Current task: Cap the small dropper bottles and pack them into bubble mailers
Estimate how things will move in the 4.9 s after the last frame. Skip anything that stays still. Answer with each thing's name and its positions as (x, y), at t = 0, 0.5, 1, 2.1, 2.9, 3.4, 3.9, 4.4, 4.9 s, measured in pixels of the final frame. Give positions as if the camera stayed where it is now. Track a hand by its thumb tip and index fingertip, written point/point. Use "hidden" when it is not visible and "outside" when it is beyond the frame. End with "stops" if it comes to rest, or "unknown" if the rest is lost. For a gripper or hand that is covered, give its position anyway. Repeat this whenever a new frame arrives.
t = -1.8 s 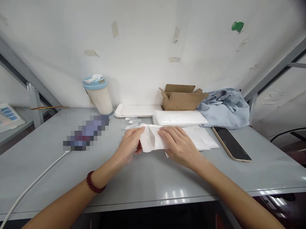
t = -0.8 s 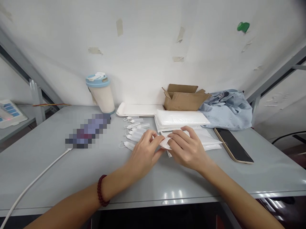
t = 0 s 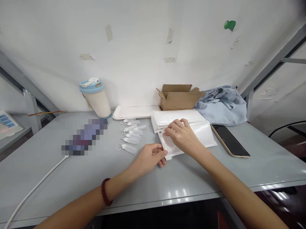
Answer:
white bubble mailer: (137, 112) (137, 112) (137, 112) (141, 109) (159, 119) (168, 126) (183, 135) (182, 137) (177, 136)
left hand: (169, 150)/(167, 155) (165, 144)/(167, 146) (129, 117)/(130, 117) (127, 108)/(126, 111) (144, 135)/(147, 136) (135, 123)/(136, 120) (156, 137)/(151, 147) (159, 153)/(149, 162) (157, 144)/(149, 152)
right hand: (165, 131)/(169, 133) (165, 132)/(168, 135) (166, 133)/(170, 135) (165, 135)/(168, 136) (168, 134)/(157, 132) (177, 132)/(169, 135) (161, 148)/(155, 129) (162, 155)/(155, 128) (159, 153)/(152, 135)

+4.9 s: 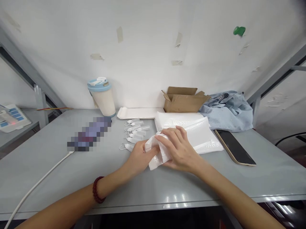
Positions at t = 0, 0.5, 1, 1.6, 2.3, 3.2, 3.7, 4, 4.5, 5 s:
white bubble mailer: (184, 139) (188, 137) (187, 139) (187, 140) (187, 140) (183, 141) (180, 143) (177, 137) (188, 139) (201, 142)
small clear dropper bottle: (129, 147) (133, 149) (146, 142) hidden hidden hidden hidden hidden hidden hidden
small clear dropper bottle: (133, 140) (133, 140) (134, 141) (134, 142) (151, 140) hidden hidden hidden hidden hidden
left hand: (161, 145)/(153, 153) (128, 151)/(130, 150) (150, 147)/(149, 145) (131, 143)/(132, 139) (153, 143)/(155, 138) (156, 142)/(153, 135) (157, 143)/(152, 150) (151, 133)/(154, 143) (156, 146)/(163, 138) (165, 150)/(162, 160)
right hand: (162, 155)/(156, 137) (171, 140)/(165, 129) (166, 143)/(162, 131) (168, 142)/(163, 130) (165, 143)/(161, 132) (164, 146)/(160, 133) (166, 149)/(154, 140) (167, 144)/(157, 140) (172, 147)/(169, 155) (172, 147)/(165, 148)

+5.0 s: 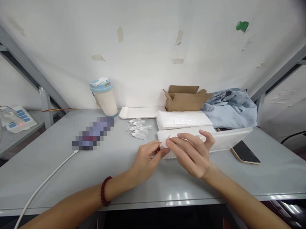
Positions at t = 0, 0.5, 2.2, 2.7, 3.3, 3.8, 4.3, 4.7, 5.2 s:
white bubble mailer: (203, 140) (193, 141) (195, 139) (195, 139) (195, 139) hidden hidden hidden hidden
white bubble mailer: (142, 113) (142, 113) (145, 111) (144, 102) (182, 128) (176, 130) (183, 140) (195, 133) (193, 134)
left hand: (167, 148)/(164, 158) (172, 152)/(167, 162) (134, 113)/(133, 117) (128, 116)/(129, 117) (151, 134)/(153, 134) (150, 134)/(152, 129) (158, 140)/(155, 143) (139, 130)/(139, 131) (141, 135)/(143, 134)
right hand: (174, 145)/(167, 146) (178, 129)/(170, 132) (168, 134)/(169, 136) (169, 133)/(166, 130) (177, 132)/(172, 136) (171, 141)/(166, 137) (166, 151)/(160, 131) (176, 133)/(174, 121) (174, 135)/(172, 122)

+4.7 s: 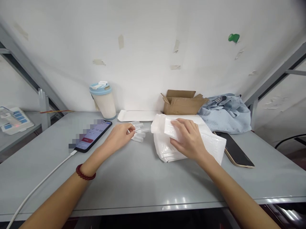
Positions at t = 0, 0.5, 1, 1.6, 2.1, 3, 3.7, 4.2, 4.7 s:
small clear dropper bottle: (137, 139) (141, 135) (143, 130) hidden hidden hidden hidden hidden hidden
small clear dropper bottle: (140, 134) hidden hidden hidden (139, 134) (142, 125) (151, 133) hidden hidden
left hand: (137, 133)/(136, 134) (139, 138)/(141, 137) (143, 131)/(145, 128) (143, 129)/(147, 131) (132, 135)/(133, 134) (133, 121)/(133, 125) (147, 133)/(153, 134) (146, 139)/(149, 136) (143, 126)/(145, 137)
right hand: (173, 137)/(171, 124) (171, 139)/(169, 126) (169, 144)/(164, 130) (168, 143)/(164, 130) (170, 138)/(168, 124) (169, 140)/(167, 126) (170, 142)/(165, 129) (172, 135)/(172, 123) (170, 142)/(166, 130)

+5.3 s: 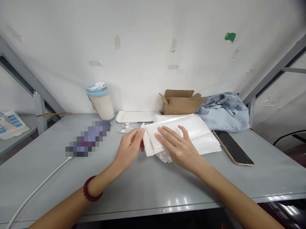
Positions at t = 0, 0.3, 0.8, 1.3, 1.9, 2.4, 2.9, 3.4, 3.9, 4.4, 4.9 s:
white bubble mailer: (176, 133) (180, 134) (182, 116) stops
white bubble mailer: (138, 116) (138, 116) (138, 116) (138, 116) (143, 115) (136, 101) (161, 133) (171, 124) (182, 142) (180, 138) (181, 134)
small clear dropper bottle: (125, 131) (125, 131) (125, 131) (125, 131) (125, 131) (125, 131) (125, 131) (125, 131) (125, 131) (142, 130) hidden
small clear dropper bottle: hidden hidden hidden hidden (131, 128) (131, 128) (131, 128) (131, 128) (131, 128) (135, 130) (138, 131)
left hand: (145, 129)/(143, 144) (150, 144)/(157, 136) (157, 131)/(156, 135) (148, 114)/(148, 116) (139, 120)/(140, 123) (130, 102)/(131, 104) (158, 143)/(161, 144) (143, 129)/(145, 126) (159, 144)/(156, 149) (143, 129)/(138, 138) (137, 135)/(133, 138)
right hand: (170, 142)/(157, 136) (167, 142)/(159, 139) (171, 136)/(169, 128) (180, 127)/(175, 127) (181, 127)/(176, 127) (179, 127)/(175, 125) (173, 137)/(168, 140) (178, 135)/(173, 135) (165, 154)/(163, 133) (169, 143)/(167, 128) (172, 138)/(170, 125)

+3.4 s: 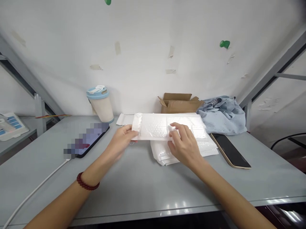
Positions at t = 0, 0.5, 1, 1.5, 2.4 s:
white bubble mailer: (168, 127) (178, 144) (176, 140) (178, 137) (175, 139)
small clear dropper bottle: (124, 133) (124, 133) (140, 133) hidden hidden
small clear dropper bottle: (129, 131) (129, 131) (133, 132) (136, 134) hidden
left hand: (141, 132)/(143, 129) (157, 147)/(154, 151) (141, 132)/(136, 141) (135, 137)/(132, 141) (131, 126)/(132, 127)
right hand: (175, 138)/(171, 137) (162, 156)/(160, 136) (167, 145)/(165, 131) (170, 141)/(167, 128) (169, 142)/(165, 130)

